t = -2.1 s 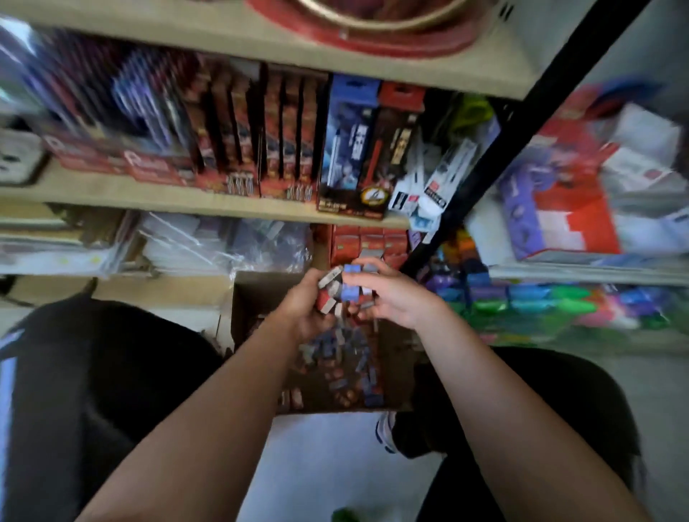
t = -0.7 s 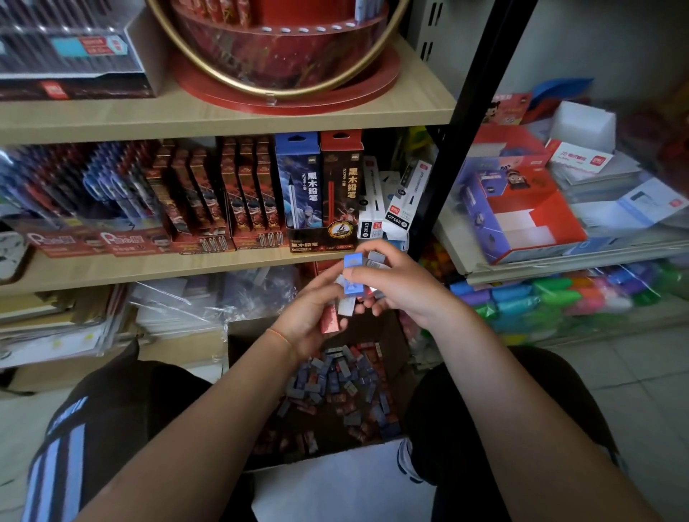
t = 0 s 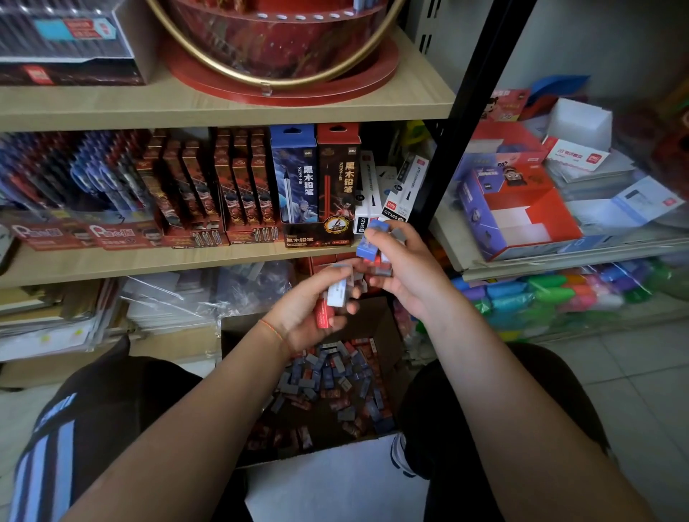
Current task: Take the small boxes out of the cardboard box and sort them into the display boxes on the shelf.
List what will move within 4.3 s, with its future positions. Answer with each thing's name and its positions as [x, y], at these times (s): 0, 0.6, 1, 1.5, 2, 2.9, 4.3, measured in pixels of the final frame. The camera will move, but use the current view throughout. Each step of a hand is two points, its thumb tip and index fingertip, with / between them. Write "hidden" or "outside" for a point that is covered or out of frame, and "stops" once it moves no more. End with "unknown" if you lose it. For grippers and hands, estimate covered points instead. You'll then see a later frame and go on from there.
handful of small eraser boxes: [337, 296] [335, 282] [323, 293] [331, 279] [334, 277] [340, 279] [422, 245]
small grey-white eraser box: hidden hidden hidden hidden hidden [367, 239] [480, 170]
left hand: [357, 273]/[368, 267] [325, 267]/[344, 267] [311, 252]/[346, 268] [334, 257]/[351, 256] [334, 239]/[357, 246] [340, 235]/[362, 243] [437, 209]/[437, 217]
right hand: [366, 232]/[370, 227] [336, 260]/[342, 244] [321, 267]/[328, 263] [313, 270]/[312, 249] [344, 232]/[330, 217] [344, 240]/[345, 230] [451, 187]/[441, 175]

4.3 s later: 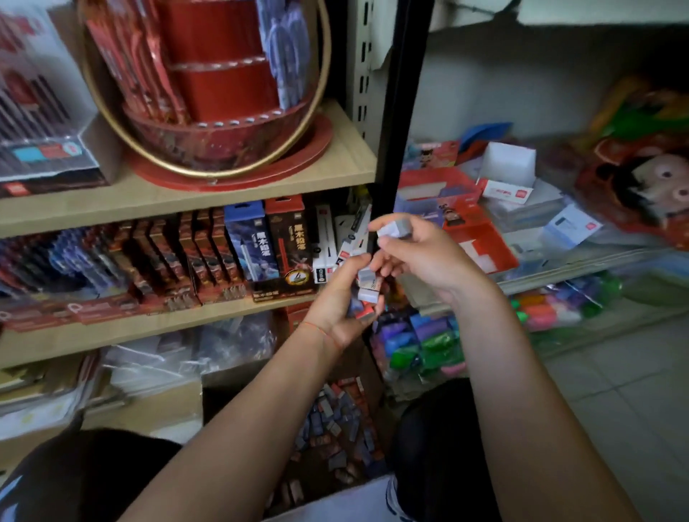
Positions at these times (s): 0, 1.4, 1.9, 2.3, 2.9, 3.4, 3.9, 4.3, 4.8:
handful of small eraser boxes: [365, 293] [497, 241] [498, 242] [500, 237] [509, 239] [500, 244] [499, 244] [500, 241] [490, 242]
small grey-white eraser box: [394, 229] [552, 239] [529, 248] [529, 248] [529, 248] [529, 248] [529, 248] hidden hidden
small grey-white eraser box: [366, 278] [502, 231] [502, 232] [505, 225] [542, 215] [546, 253] hidden hidden hidden
small red-and-white eraser box: hidden hidden hidden hidden [539, 218] [528, 224] [527, 224] [528, 220] [537, 203]
small red-and-white eraser box: [369, 294] [499, 244] [500, 245] [504, 241] [513, 241] [506, 245] [505, 245] [506, 242] [498, 238]
left hand: [375, 259]/[375, 267] [518, 216]/[509, 220] [517, 216]/[509, 220] [523, 210]/[513, 216] [527, 218]/[519, 214] [519, 223]/[508, 219] [517, 224]/[506, 219] [517, 217]/[511, 214] [512, 226]/[508, 208]
right hand: [381, 241]/[371, 232] [549, 240]/[553, 237] [543, 251]/[546, 261] [558, 237]/[556, 254] [540, 208]/[549, 206] [556, 242]/[561, 241] [553, 241]/[564, 251] [528, 210]/[523, 216] [533, 197]/[524, 216]

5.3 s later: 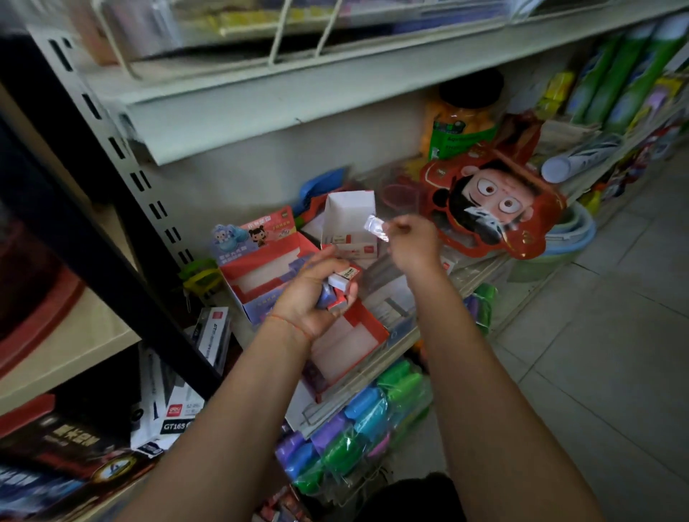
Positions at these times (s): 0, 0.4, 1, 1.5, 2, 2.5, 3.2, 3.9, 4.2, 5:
handful of small eraser boxes: [335, 290] [350, 282] [358, 284] [353, 286] [333, 280] [331, 282] [313, 288] [315, 318] [319, 316] [293, 360]
small red-and-white eraser box: [377, 227] [357, 231] [349, 236] [342, 240] [342, 240] [342, 240] hidden hidden hidden hidden
small red-and-white eraser box: [343, 279] [358, 272] [366, 274] [359, 275] [338, 267] [351, 211] [357, 226] [363, 242] stops
left hand: [350, 266]/[347, 246] [367, 262]/[365, 252] [376, 260]/[374, 256] [371, 261]/[373, 258] [342, 245]/[338, 241] [338, 254]/[336, 241] [324, 258]/[319, 249] [326, 290]/[322, 269] [329, 288]/[324, 268] [304, 328]/[298, 308]
right hand: [384, 228]/[379, 230] [371, 225]/[369, 223] [369, 231]/[371, 222] [373, 252]/[367, 250] [331, 245]/[331, 246] [357, 208]/[354, 205] [356, 221]/[353, 233] [353, 283]/[351, 283] [352, 282]/[362, 280] [329, 319]/[340, 321]

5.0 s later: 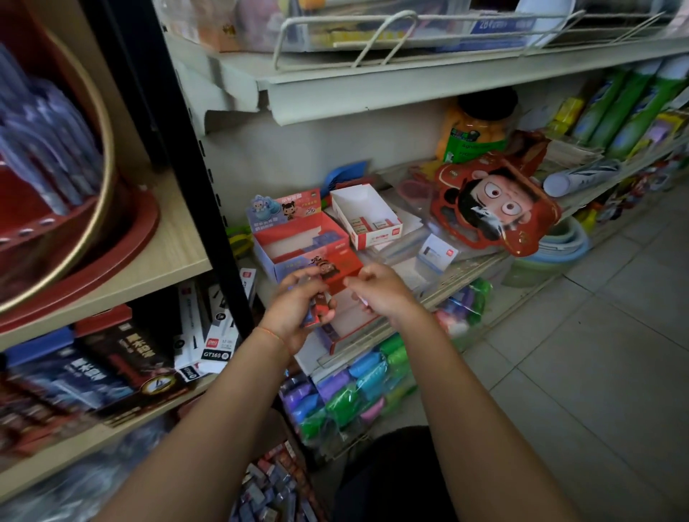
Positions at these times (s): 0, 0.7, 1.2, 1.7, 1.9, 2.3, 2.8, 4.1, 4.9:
handful of small eraser boxes: [317, 311] [322, 310] [319, 311] [323, 311] [329, 310] [325, 305] [324, 303] [324, 301] [372, 300]
small red eraser box: hidden hidden hidden [327, 305] [338, 293] [339, 297] [367, 276] hidden hidden
small grey-white eraser box: hidden hidden hidden hidden hidden hidden [334, 293] [340, 286] [399, 287]
left hand: [329, 285]/[325, 269] [334, 286]/[332, 268] [331, 287]/[330, 270] [337, 286]/[336, 265] [347, 295]/[353, 269] [341, 284]/[347, 283] [334, 273]/[339, 274] [336, 272]/[346, 264] [389, 278]/[390, 274]
right hand: [349, 282]/[358, 284] [374, 296]/[377, 290] [373, 297]/[383, 270] [374, 273]/[369, 263] [346, 276]/[333, 278] [346, 305]/[328, 278] [363, 282]/[366, 262] [341, 289]/[343, 285] [406, 283]/[405, 278]

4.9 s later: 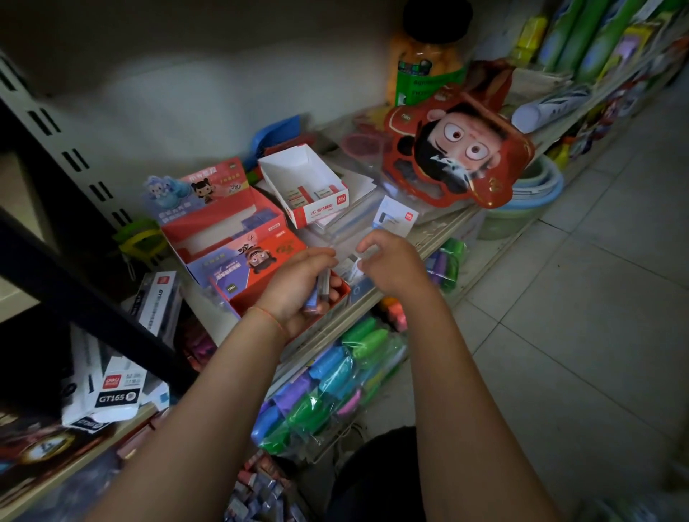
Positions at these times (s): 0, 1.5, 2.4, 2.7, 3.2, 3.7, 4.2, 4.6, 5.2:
handful of small eraser boxes: [320, 290] [318, 293] [289, 286] [295, 290] [309, 293] stops
small grey-white eraser box: hidden hidden [314, 275] [360, 237] [358, 256] [352, 268] [351, 267] [349, 264] hidden
left hand: [336, 260]/[338, 253] [337, 259]/[337, 262] [301, 244]/[319, 260] [307, 250]/[319, 259] [327, 263]/[330, 273] stops
right hand: [360, 261]/[358, 256] [354, 266]/[344, 268] [311, 270]/[310, 264] [356, 219]/[347, 213] [370, 242]/[365, 241] [367, 257]/[365, 262] [364, 254]/[355, 263] [350, 258]/[349, 251] [377, 235]/[375, 253]

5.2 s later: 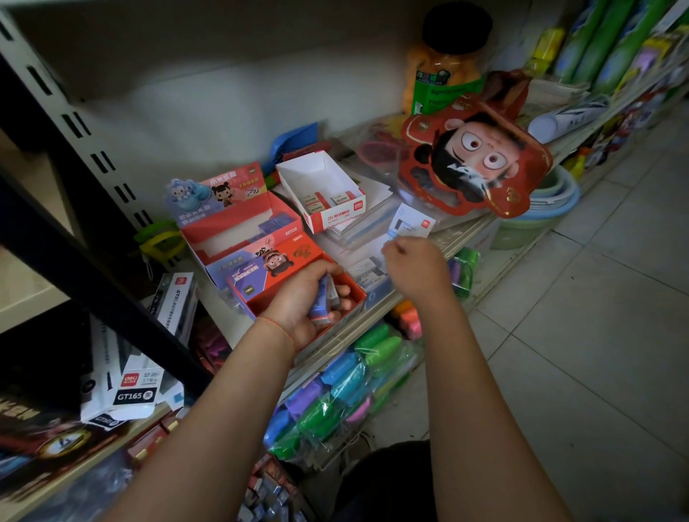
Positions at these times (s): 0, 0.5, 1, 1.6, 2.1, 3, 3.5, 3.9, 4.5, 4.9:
handful of small eraser boxes: [324, 298] [325, 299] [325, 298] [324, 299] [324, 299] [309, 289] [318, 297] stops
small grey-white eraser box: [332, 292] [332, 292] [332, 292] [332, 292] [331, 293] [336, 276] [380, 256] [374, 268] hidden hidden
left hand: [341, 269]/[349, 277] [342, 270]/[346, 278] [341, 269]/[346, 278] [341, 269]/[346, 278] [342, 271]/[346, 278] [309, 246]/[346, 270] [321, 262]/[345, 280] [323, 263]/[346, 281] [324, 266]/[345, 280] [316, 260]/[342, 277]
right hand: [393, 242]/[390, 260] [393, 253]/[391, 255] [379, 273]/[383, 260] [386, 244]/[389, 251] [385, 253]/[390, 252] [334, 267]/[335, 257] [377, 254]/[381, 244] [371, 266]/[366, 265] [380, 261]/[380, 263] [353, 246]/[350, 249]

